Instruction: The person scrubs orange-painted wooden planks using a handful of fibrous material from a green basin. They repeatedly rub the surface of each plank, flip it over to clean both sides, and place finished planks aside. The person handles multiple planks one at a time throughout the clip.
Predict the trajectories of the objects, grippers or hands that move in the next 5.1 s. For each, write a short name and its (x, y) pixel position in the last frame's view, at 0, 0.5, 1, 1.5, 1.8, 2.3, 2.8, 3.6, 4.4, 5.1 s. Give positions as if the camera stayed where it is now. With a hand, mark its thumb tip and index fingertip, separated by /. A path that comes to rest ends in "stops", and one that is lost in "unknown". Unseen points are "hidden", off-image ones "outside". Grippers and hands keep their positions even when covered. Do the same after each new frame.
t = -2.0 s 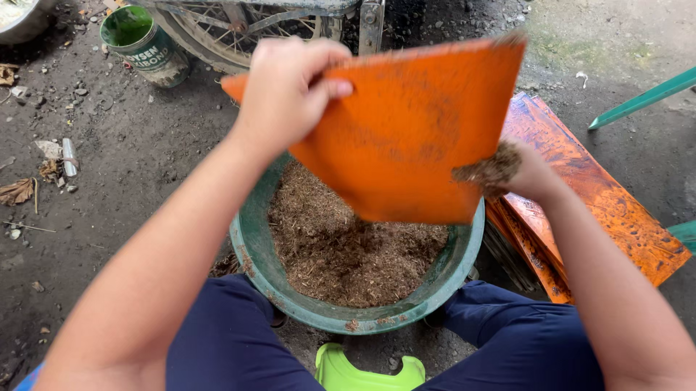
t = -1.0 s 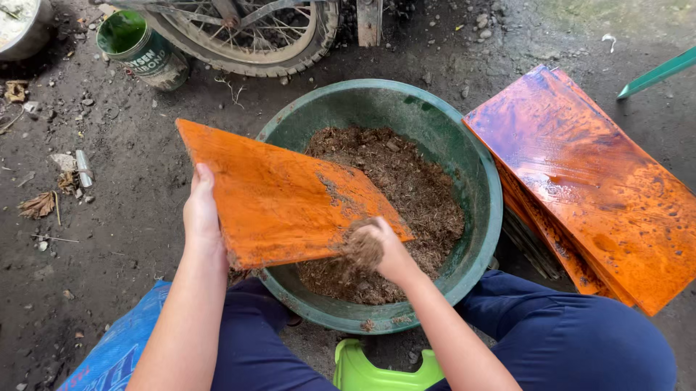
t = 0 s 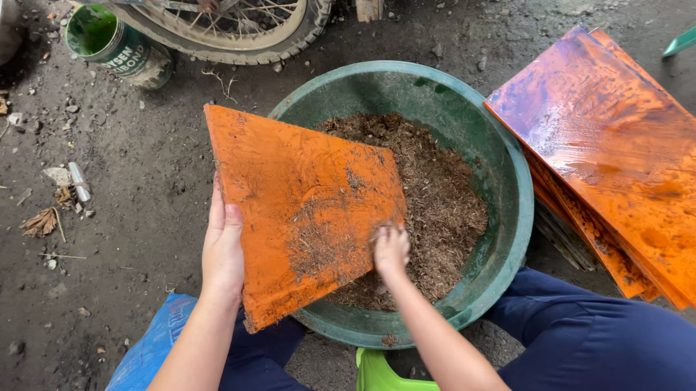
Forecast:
orange painted plank: (304, 209) (309, 200) (305, 210) (304, 206) (306, 224) (307, 247) (308, 236) (310, 221) (331, 173) (329, 227)
handful of brown fibrous material: (383, 234) (318, 163) (407, 273) (395, 278) (386, 281) (366, 290) (274, 116) (333, 116) (398, 145) (331, 215)
left hand: (232, 202)/(221, 176) (239, 186)/(235, 159) (233, 195)/(229, 167) (239, 185)/(236, 158) (232, 202)/(229, 170) (218, 233)/(225, 192) (238, 200)/(235, 169) (242, 201)/(236, 169) (266, 161)/(255, 143) (254, 215)/(246, 178)
right hand: (380, 224)/(385, 220) (323, 156)/(324, 143) (406, 258)/(406, 269) (336, 302)/(334, 271) (375, 318)/(355, 297) (351, 315)/(367, 275) (262, 136)/(264, 121) (326, 127)/(324, 115) (394, 138)/(392, 133) (323, 220)/(322, 197)

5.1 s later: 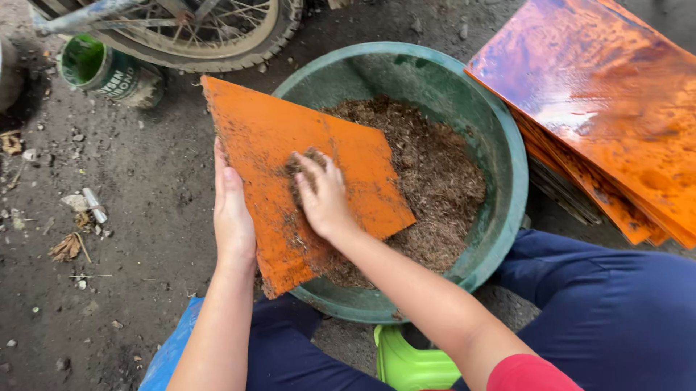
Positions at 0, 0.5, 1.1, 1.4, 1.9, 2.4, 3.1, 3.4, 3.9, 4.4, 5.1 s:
orange painted plank: (299, 174) (298, 176) (290, 173) (296, 182) (294, 169) (289, 150) (295, 155) (295, 175) (298, 187) (299, 175) (318, 165)
handful of brown fibrous material: (307, 171) (360, 191) (284, 235) (321, 225) (384, 201) (310, 160) (409, 182) (396, 191) (357, 216) (344, 127) (246, 135)
left hand: (226, 166)/(219, 139) (217, 169)/(211, 141) (213, 172)/(210, 148) (214, 175)/(210, 147) (225, 161)/(210, 141) (228, 142)/(212, 126) (229, 147)/(215, 137) (208, 171)/(206, 150) (215, 186)/(215, 160) (229, 171)/(229, 151) (230, 160)/(240, 136)
right hand: (299, 175)/(297, 155) (357, 193)/(364, 178) (286, 249)/(275, 226) (309, 241)/(309, 221) (377, 201)/(377, 197) (313, 163)/(306, 149) (407, 185)/(407, 169) (415, 247)/(420, 225) (348, 225)/(363, 197) (333, 124)/(333, 111) (243, 143)/(231, 112)

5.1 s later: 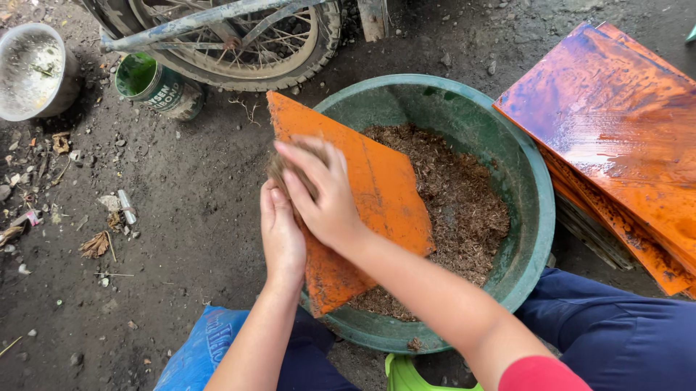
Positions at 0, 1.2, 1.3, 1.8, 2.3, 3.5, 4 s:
orange painted plank: (353, 198) (350, 212) (348, 214) (349, 207) (355, 185) (379, 133) (392, 127)
handful of brown fibrous material: (294, 168) (362, 271) (390, 258) (359, 220) hidden hidden hidden
left hand: (273, 188)/(283, 165) (270, 201)/(275, 180) (267, 203)/(273, 183) (282, 197)/(268, 180) (308, 192)/(290, 178) (312, 134)/(290, 94) (326, 108)/(311, 64)
right hand: (289, 175)/(282, 147) (357, 292)/(347, 273) (382, 270)/(376, 255) (352, 229)/(348, 213) (436, 228)/(437, 221) (449, 265)/(455, 248) (459, 259)/(465, 243)

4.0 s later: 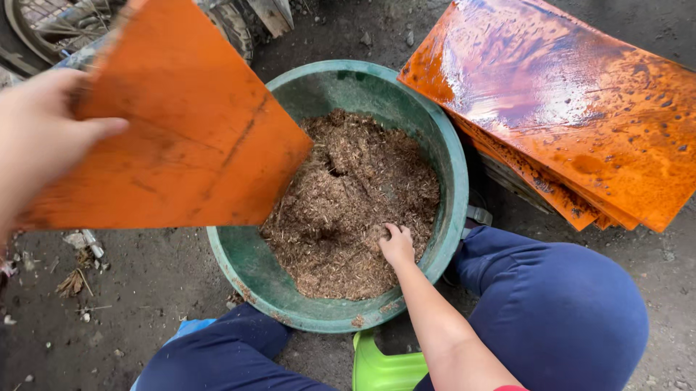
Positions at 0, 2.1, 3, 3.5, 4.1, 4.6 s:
orange painted plank: (174, 136) (148, 20) (145, 65) stops
orange painted plank: (555, 100) (555, 100) (555, 100) (561, 93) (592, 83) (568, 25)
left hand: (137, 127)/(115, 88) outside (215, 200)/(208, 176) (232, 221)/(223, 196) (235, 246)/(228, 219) (239, 249)/(232, 222)
right hand: (379, 234)/(386, 217) (371, 197)/(380, 192) (440, 121)/(444, 96) (644, 179)/(657, 201) (642, 182)/(643, 165) (625, 98)/(624, 99)

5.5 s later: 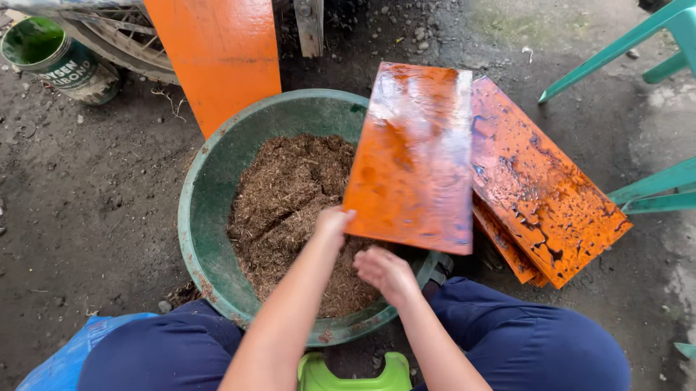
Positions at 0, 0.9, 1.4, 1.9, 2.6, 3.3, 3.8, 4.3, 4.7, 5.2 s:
orange painted plank: (415, 154) (284, 165) (282, 166) (197, 200) (191, 180) (186, 172) (185, 165) (195, 157) (199, 161) (198, 149)
handful of brown fibrous material: hidden hidden hidden hidden hidden (232, 205) (307, 201) (210, 200) (283, 163) (221, 166)
left hand: (359, 205)/(359, 199) (253, 248)/(258, 252) (246, 239)/(237, 230) (149, 248)/(142, 229) (139, 201)/(135, 186) (91, 171)/(97, 163) (93, 147)/(93, 135) (112, 141)/(107, 121) (119, 140)/(97, 124) (137, 141)/(111, 115)
right hand: (373, 251)/(369, 247) (337, 243)/(343, 225) (303, 253)/(300, 211) (340, 293)/(333, 266) (346, 294)/(342, 255) (223, 236)/(242, 186) (300, 208)/(315, 193) (200, 228)/(215, 181) (275, 169)/(289, 148) (218, 191)/(226, 153)

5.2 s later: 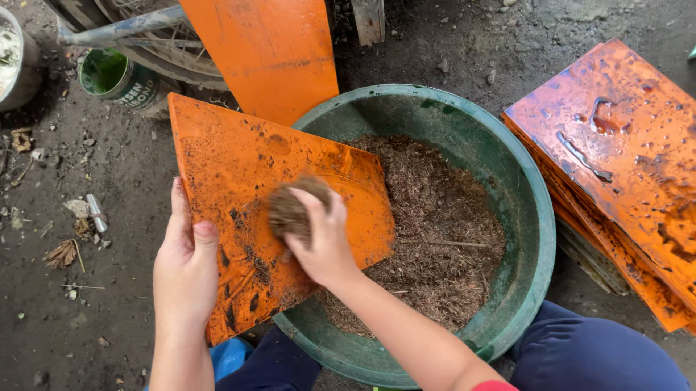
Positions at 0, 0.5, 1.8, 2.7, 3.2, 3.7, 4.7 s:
orange painted plank: (272, 206) (273, 215) (277, 213) (271, 233) (293, 238) (286, 229) (291, 221)
handful of brown fibrous material: (296, 210) (383, 182) (359, 250) (267, 281) (249, 97) (341, 212) (312, 289)
left hand: (207, 215)/(177, 181) (220, 237)/(174, 196) (178, 219)/(166, 186) (188, 238)/(182, 199) (227, 221)/(207, 186) (224, 222)/(209, 187) (185, 234)/(204, 177)
right hand: (294, 238)/(300, 195) (376, 187)/(386, 172) (353, 270)/(352, 234) (282, 308)/(249, 281) (252, 120)/(241, 79) (341, 231)/(336, 198) (325, 320)/(296, 304)

